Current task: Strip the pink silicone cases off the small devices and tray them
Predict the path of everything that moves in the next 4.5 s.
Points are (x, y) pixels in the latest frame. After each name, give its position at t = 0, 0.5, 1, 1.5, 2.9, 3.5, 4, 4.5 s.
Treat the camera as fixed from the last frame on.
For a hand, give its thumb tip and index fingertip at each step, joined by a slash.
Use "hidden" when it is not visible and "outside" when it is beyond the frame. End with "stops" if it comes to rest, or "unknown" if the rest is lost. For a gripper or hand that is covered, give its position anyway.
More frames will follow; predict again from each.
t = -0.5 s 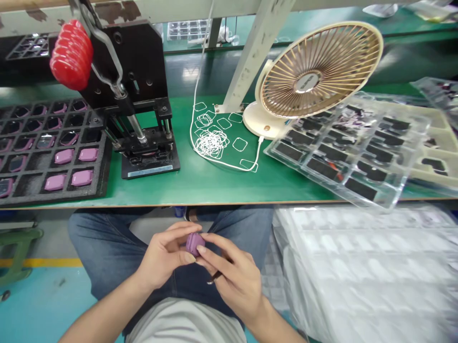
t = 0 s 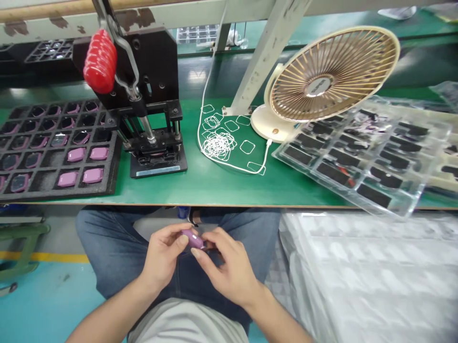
small pink-cased device: (193, 239) (181, 226) (155, 180) (157, 182) hidden hidden (137, 154) hidden
small pink-cased device: hidden hidden hidden (152, 153) (132, 180) (40, 185) stops
red-handled press lever: (100, 62) (100, 62) outside outside hidden hidden outside (117, 70)
black tweezers: (210, 249) (205, 225) (180, 168) hidden (148, 199) (8, 127) hidden (186, 140)
left hand: (189, 236)/(189, 226) (182, 240)/(182, 221) (159, 176)/(166, 171) (160, 178)/(166, 171) (166, 165)/(164, 151) unknown
right hand: (197, 248)/(199, 239) (186, 226)/(195, 241) (91, 94)/(67, 49) unknown

